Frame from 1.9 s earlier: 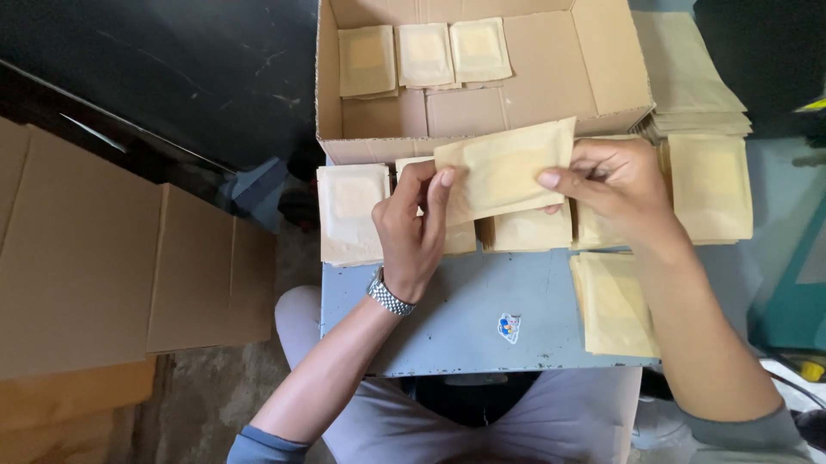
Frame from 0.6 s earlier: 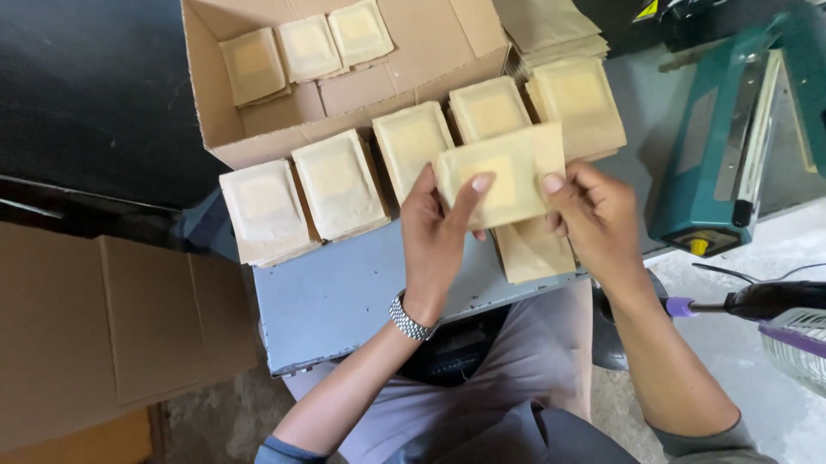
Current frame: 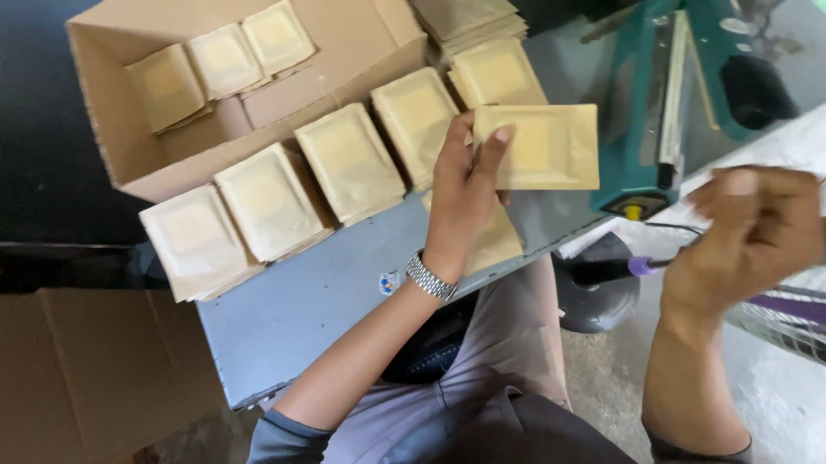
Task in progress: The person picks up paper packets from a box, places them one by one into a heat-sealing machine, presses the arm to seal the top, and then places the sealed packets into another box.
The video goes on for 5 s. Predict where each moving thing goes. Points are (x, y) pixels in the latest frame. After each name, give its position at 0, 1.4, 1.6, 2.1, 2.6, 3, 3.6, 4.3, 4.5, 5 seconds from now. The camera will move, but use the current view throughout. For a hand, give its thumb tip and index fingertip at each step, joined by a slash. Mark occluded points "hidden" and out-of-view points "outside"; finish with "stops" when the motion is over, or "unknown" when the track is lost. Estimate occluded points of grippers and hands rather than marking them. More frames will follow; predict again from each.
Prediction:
tan paper packet: (536, 147) (643, 101) (640, 102) (635, 104) (633, 104) (635, 105) (636, 105) (650, 122) (637, 104) (643, 94)
teal heat sealer arm with black handle: (733, 58) (715, 82) (712, 84) (707, 85) (707, 86) (707, 86) (708, 88) (724, 76) (749, 56) (740, 62)
left hand: (504, 130)/(501, 121) (592, 89)/(588, 61) (575, 100)/(574, 64) (571, 105)/(575, 68) (571, 102)/(572, 67) (569, 107)/(577, 69) (580, 115)/(589, 71) (618, 125)/(624, 109) (622, 101)/(604, 97) (623, 66)/(616, 78)
right hand: (751, 171)/(716, 191) (700, 179)/(700, 158) (696, 180)/(700, 159) (692, 181)/(696, 160) (706, 186)/(698, 159) (708, 187)/(697, 162) (708, 188)/(702, 160) (727, 169)/(726, 143) (762, 142)/(778, 109) (748, 149)/(752, 125)

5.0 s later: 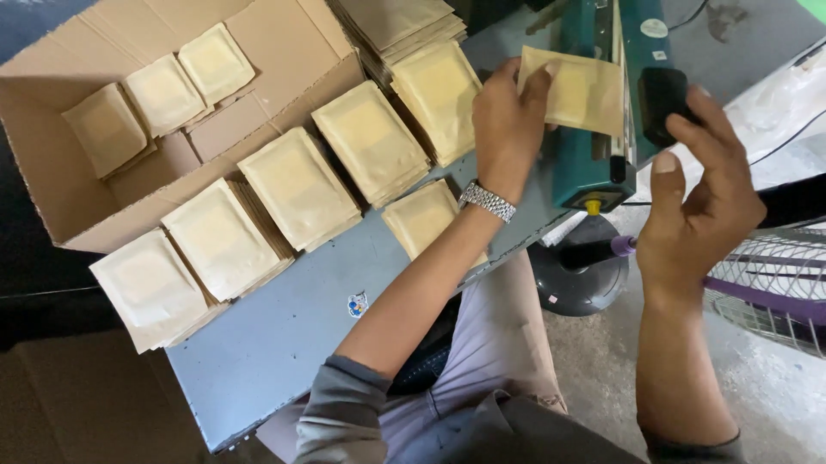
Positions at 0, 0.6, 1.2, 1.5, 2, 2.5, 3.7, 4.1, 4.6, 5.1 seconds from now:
tan paper packet: (573, 92) (573, 86) (565, 87) (564, 88) (565, 90) (566, 91) (570, 96) (507, 105) (350, 184) (229, 221)
teal heat sealer arm with black handle: (654, 55) (637, 81) (633, 80) (632, 81) (632, 83) (634, 83) (637, 84) (654, 46) (654, 46) hidden
left hand: (547, 65)/(546, 76) (547, 60)/(538, 53) (500, 90)/(512, 66) (502, 91)/(515, 68) (505, 90)/(516, 68) (506, 90)/(516, 69) (529, 100)/(518, 70) (469, 152)/(444, 118) (343, 242)/(322, 226) (169, 203)/(189, 207)
right hand: (667, 150)/(673, 121) (639, 182)/(637, 161) (630, 187)/(630, 163) (631, 188)/(630, 163) (628, 189)/(631, 165) (629, 191)/(633, 165) (636, 194)/(639, 166) (665, 168)/(714, 103) (360, 176)/(360, 147) (187, 193)/(199, 179)

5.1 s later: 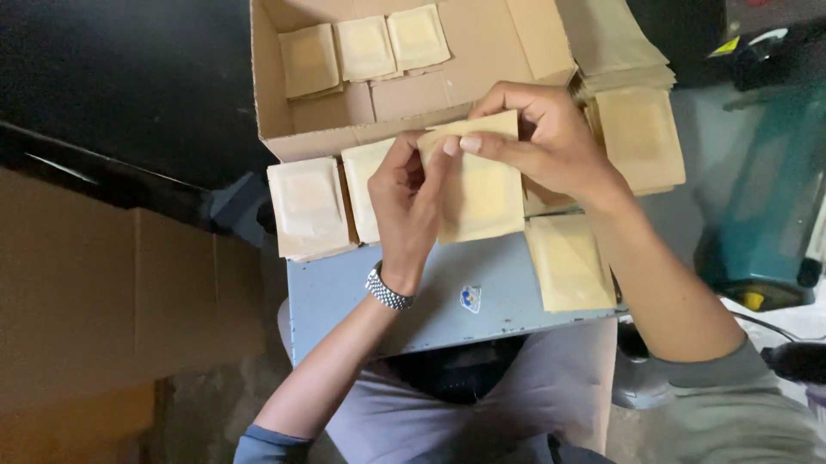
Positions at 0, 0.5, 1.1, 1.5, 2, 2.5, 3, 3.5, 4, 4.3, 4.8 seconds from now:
tan paper packet: (478, 178) (482, 182) (471, 181) (460, 191) (461, 175) (463, 206) (465, 195) (461, 194) (434, 172) (422, 132) (432, 95)
left hand: (442, 143)/(445, 153) (459, 142)/(459, 159) (432, 145)/(441, 157) (437, 159)/(434, 159) (407, 146)/(429, 157) (454, 166)/(483, 178) (448, 169)/(443, 179) (439, 157)/(445, 176) (378, 150)/(401, 160) (372, 146)/(397, 151) (407, 153)/(431, 152)
right hand: (461, 140)/(471, 132) (468, 141)/(472, 136) (479, 146)/(485, 146) (463, 151)/(468, 147) (524, 105)/(488, 120) (483, 174)/(485, 140) (466, 171)/(471, 121) (464, 165)/(467, 114) (455, 175)/(469, 173) (454, 174)/(471, 184) (468, 129)/(471, 153)

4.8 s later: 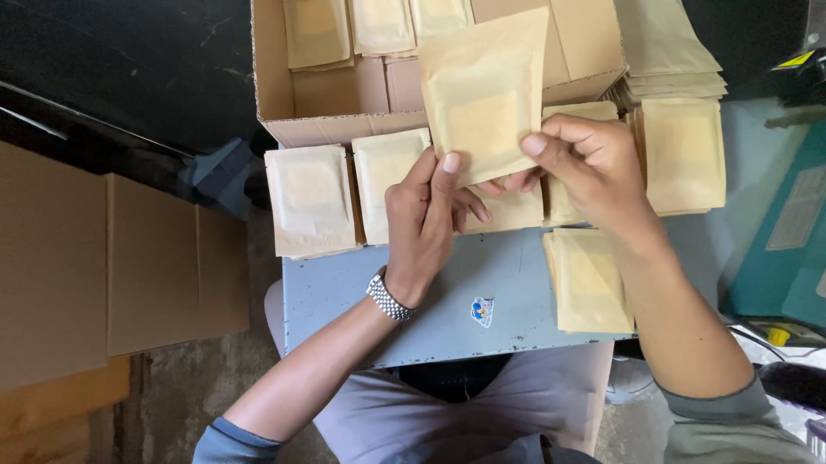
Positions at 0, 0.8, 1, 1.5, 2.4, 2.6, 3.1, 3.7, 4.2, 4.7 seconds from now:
tan paper packet: (484, 97) (498, 94) (543, 197) (500, 174) (658, 124) (670, 216) (607, 280) (597, 280) (590, 281) (590, 279)
left hand: (448, 164)/(474, 164) (461, 169)/(480, 155) (459, 171)/(473, 130) (471, 161)/(445, 109) (531, 239)/(530, 223) (544, 292)/(521, 287) (553, 312)/(541, 308) (544, 286)/(543, 262) (541, 285)/(547, 253) (551, 294)/(553, 282)
right hand: (522, 141)/(520, 167) (526, 148)/(525, 138) (529, 171)/(533, 145) (537, 166)/(517, 138) (698, 124)/(713, 100) (702, 234)/(706, 199) (627, 281)/(620, 260) (621, 280)/(631, 255) (617, 283)/(623, 255) (621, 290)/(628, 258)

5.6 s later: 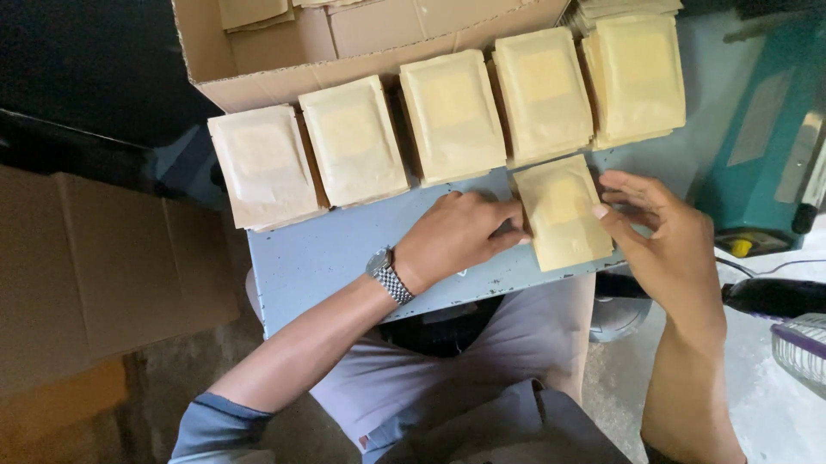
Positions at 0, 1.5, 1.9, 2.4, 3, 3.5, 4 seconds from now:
tan paper packet: hidden outside outside outside (441, 91) (489, 138) (498, 151)
left hand: (524, 239)/(511, 233) (298, 87)/(283, 64) (307, 90)/(286, 70) (276, 61)/outside (350, 87)/(374, 96) (419, 127)/(393, 96) (404, 129)/(422, 158)
right hand: (600, 210)/(604, 178) outside outside outside (477, 78)/(496, 52) (531, 125)/(543, 101) (538, 129)/(551, 105)

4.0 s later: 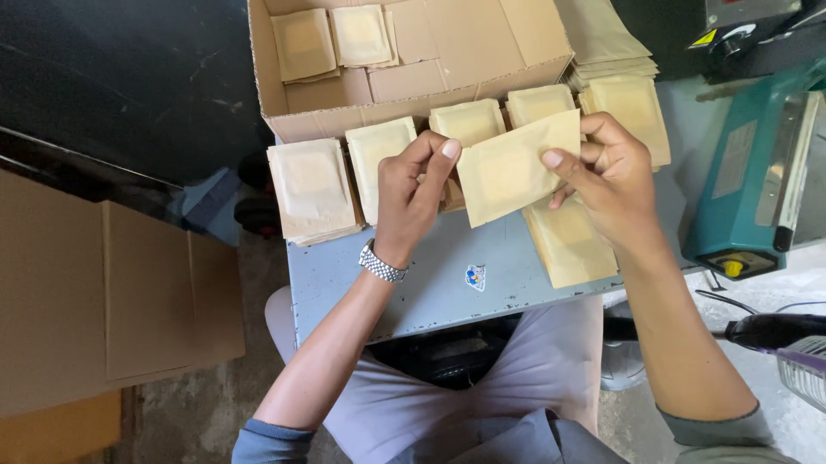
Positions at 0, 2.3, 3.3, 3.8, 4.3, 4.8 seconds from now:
tan paper packet: (519, 168) (778, 183) (801, 154) (798, 154) (805, 144) (805, 146)
left hand: (448, 146)/(459, 170) (766, 164)/(743, 158) (787, 140)/(750, 113) (779, 158)/(758, 109) (765, 152)/(760, 107) (753, 172)/(770, 126)

